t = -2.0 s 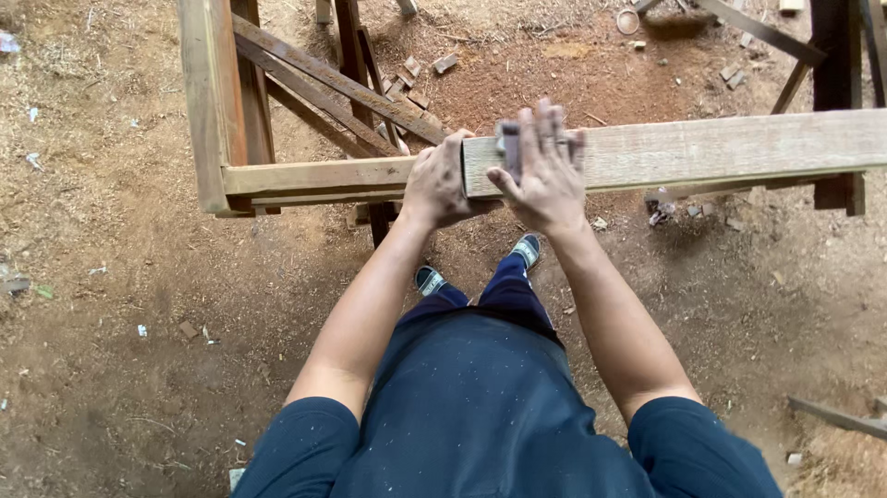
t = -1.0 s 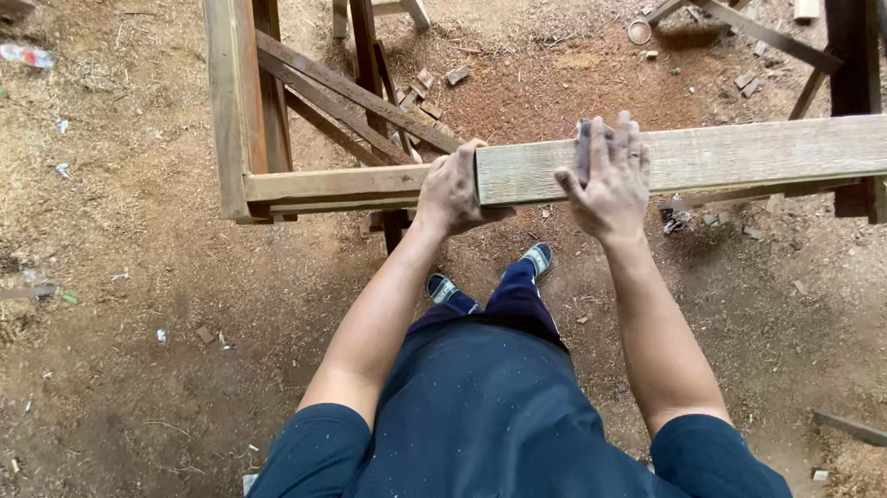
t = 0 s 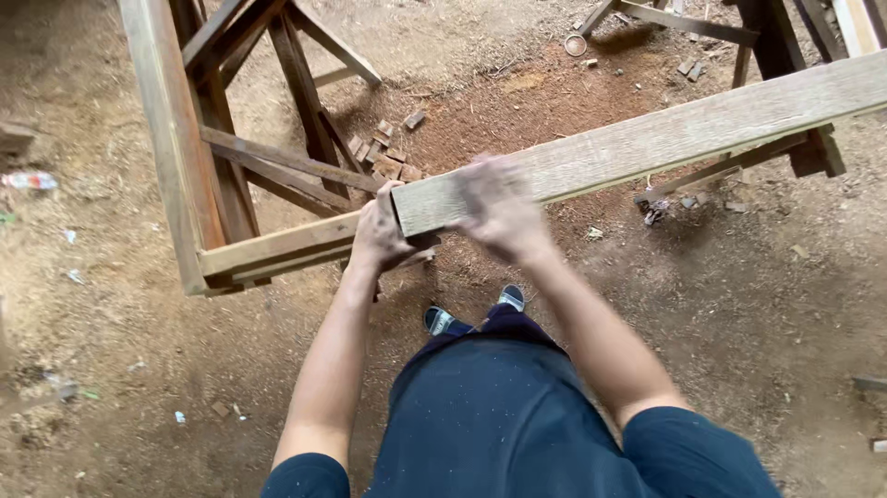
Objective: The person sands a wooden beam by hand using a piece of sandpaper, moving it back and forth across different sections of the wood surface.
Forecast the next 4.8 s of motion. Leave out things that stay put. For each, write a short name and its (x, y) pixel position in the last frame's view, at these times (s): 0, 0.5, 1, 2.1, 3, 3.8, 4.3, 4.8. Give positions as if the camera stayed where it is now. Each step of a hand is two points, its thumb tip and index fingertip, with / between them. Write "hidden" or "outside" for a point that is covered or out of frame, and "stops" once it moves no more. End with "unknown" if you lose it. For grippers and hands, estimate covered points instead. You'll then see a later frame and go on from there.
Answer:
folded piece of sandpaper: (474, 185) (437, 208) (467, 190) (524, 170) (619, 154) (597, 162) (601, 154) (651, 127)
pale wooden beam: (707, 126) (686, 135) (686, 131) (689, 138) (652, 157) (601, 162) (610, 162) (602, 164)
left hand: (433, 235)/(396, 188) (403, 249)/(370, 197) (437, 187)/(414, 165) (433, 181)/(431, 173) (522, 237)/(489, 162) (560, 193)/(547, 141) (574, 194)/(539, 149) (573, 212)/(535, 153)
right hand: (454, 220)/(469, 166) (428, 244)/(434, 192) (439, 225)/(435, 180) (511, 212)/(520, 162) (597, 168)/(610, 143) (556, 175)/(569, 127) (569, 152)/(571, 137) (640, 129)/(634, 97)

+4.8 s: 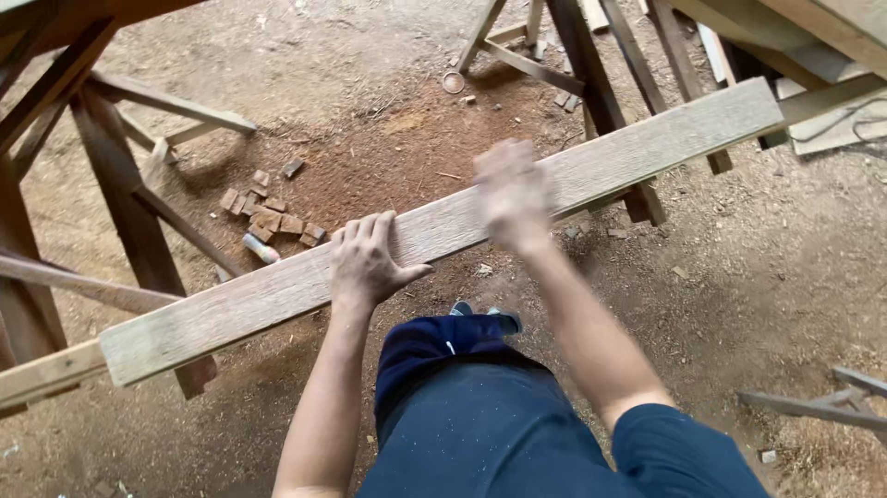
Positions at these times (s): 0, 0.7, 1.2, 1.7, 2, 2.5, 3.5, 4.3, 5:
folded piece of sandpaper: (502, 183) (476, 209) (544, 192) (606, 173) (664, 139) (644, 182) (731, 106) (682, 168) (666, 163)
pale wooden beam: (457, 221) (462, 226) (466, 229) (478, 228) (478, 226) (502, 223) (510, 215) (516, 211) (518, 212)
left hand: (430, 274)/(387, 214) (429, 274)/(390, 210) (445, 285)/(401, 206) (497, 273)/(474, 203) (557, 246)/(529, 173) (616, 224)/(587, 154) (636, 203)/(605, 145) stops
right hand: (490, 185)/(482, 152) (473, 217)/(469, 184) (540, 181)/(548, 168) (599, 162)/(622, 137) (641, 140)/(665, 119) (643, 173)/(642, 142) (714, 102)/(719, 117) (677, 176)/(683, 129) (663, 183)/(663, 128)

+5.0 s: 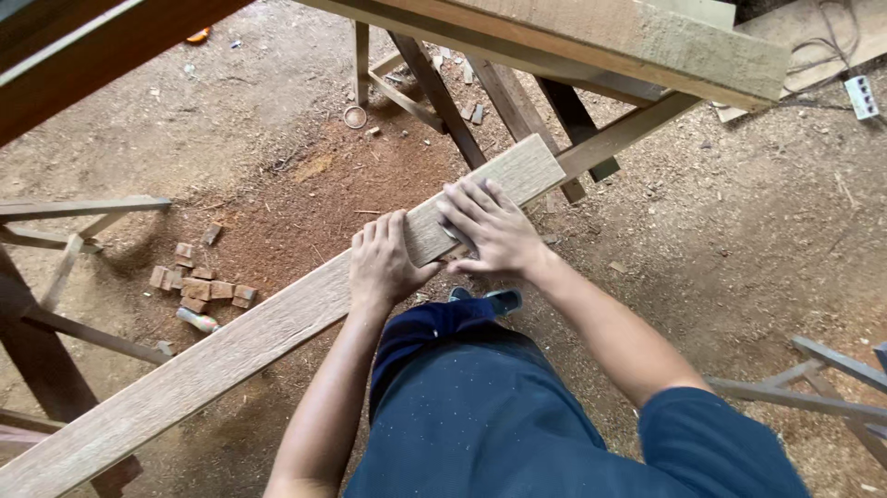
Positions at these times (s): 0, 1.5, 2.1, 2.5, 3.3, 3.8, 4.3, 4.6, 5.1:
folded piece of sandpaper: (462, 221) (478, 221) (506, 176) (519, 157) (440, 231) (440, 229) (432, 222) (477, 191) (517, 188)
left hand: (442, 266)/(399, 211) (451, 260)/(404, 209) (451, 259)/(405, 204) (455, 255)/(407, 201) (456, 253)/(413, 199) (459, 260)/(415, 199) (419, 283)/(358, 222) (409, 286)/(362, 226) (475, 279)/(455, 209)
right hand: (455, 246)/(457, 182) (469, 232)/(469, 174) (475, 204)/(486, 154) (510, 162)/(517, 127) (444, 234)/(433, 194) (446, 234)/(445, 187) (424, 235)/(431, 188) (458, 224)/(488, 148) (523, 190)/(513, 163)

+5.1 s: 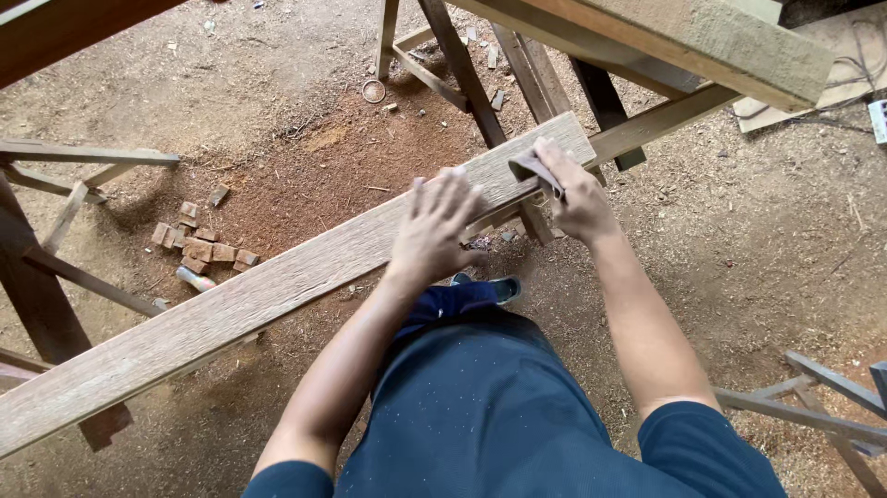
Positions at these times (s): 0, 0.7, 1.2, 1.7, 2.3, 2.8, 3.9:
folded piece of sandpaper: (535, 170) (473, 218) (480, 206) (532, 179) (457, 224) (443, 226) (530, 140)
pale wooden beam: (312, 270) (303, 267) (303, 267) (300, 269) (300, 271) (298, 268) (292, 276)
left hand: (484, 258)/(471, 185) (399, 264)/(358, 193) (400, 263)/(355, 197) (399, 260)/(357, 198) (401, 260)/(357, 200) (399, 260)/(356, 199) (393, 265)/(348, 206)
right hand: (541, 173)/(533, 145) (480, 212)/(468, 195) (481, 205)/(474, 189) (529, 182)/(520, 174) (465, 208)/(454, 201) (454, 222)/(443, 206) (483, 172)/(510, 120)

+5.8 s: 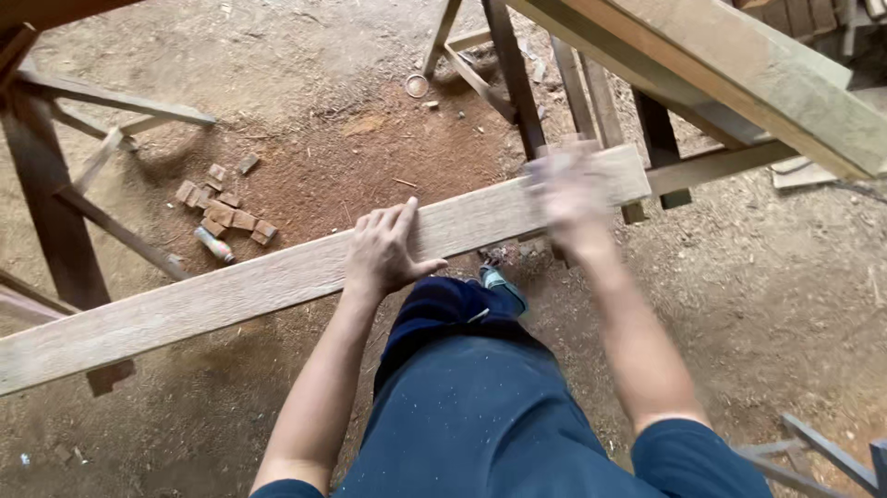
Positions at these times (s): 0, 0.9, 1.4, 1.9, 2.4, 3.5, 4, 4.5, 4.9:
folded piece of sandpaper: (547, 177) (383, 243) (405, 213) (514, 230) (449, 273) (409, 146) outside hidden hidden
pale wooden beam: (340, 261) (286, 291) (275, 286) (259, 289) (285, 289) (248, 102) (282, 17) hidden hidden
left hand: (446, 266)/(409, 195) (346, 314)/(289, 226) (345, 295)/(298, 232) (344, 299)/(290, 227) (326, 312)/(309, 240) (298, 204)/(211, 45) outside outside outside
right hand: (544, 176)/(539, 180) (397, 245)/(402, 209) (407, 233)/(421, 192) (506, 225)/(509, 207) (482, 260)/(462, 247) (413, 119)/(429, 44) outside outside outside

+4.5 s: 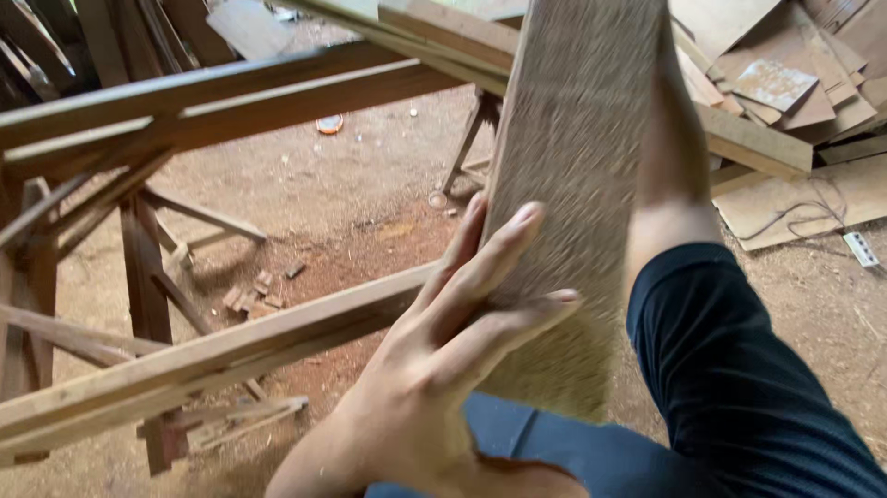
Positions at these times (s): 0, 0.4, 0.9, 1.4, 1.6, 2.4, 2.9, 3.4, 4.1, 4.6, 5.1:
folded piece of sandpaper: hidden hidden hidden (506, 112) (432, 167) (574, 249) (556, 277) (565, 245) (535, 291) (732, 162) (644, 87)
pale wooden beam: (589, 69) outside (582, 63) (486, 72) (383, 135) (24, 341) (25, 360) (93, 217) hidden hidden hidden
reddish-brown wooden beam with greenish ends: (693, 125) (693, 125) (693, 125) (693, 125) (693, 125) (693, 125) (693, 125) (693, 125) outside outside outside
left hand: (571, 489)/(563, 306) (635, 433)/(652, 385) (531, 437)/(523, 364) (462, 285)/(368, 207) (415, 229)/(315, 184) (104, 342)/outside (103, 366)/(37, 373) (373, 262)/(355, 227) (562, 172)/(583, 113) (601, 171)/(627, 116) (590, 142)/(600, 85)
right hand: outside (599, 19)/outside outside (477, 118)/(474, 90) (410, 181)/(396, 162) (518, 257)/(523, 242) (526, 285)/(544, 275) (563, 257)/(571, 239) (546, 294)/(547, 298) (712, 164)/(710, 151) (627, 131)/(631, 90)

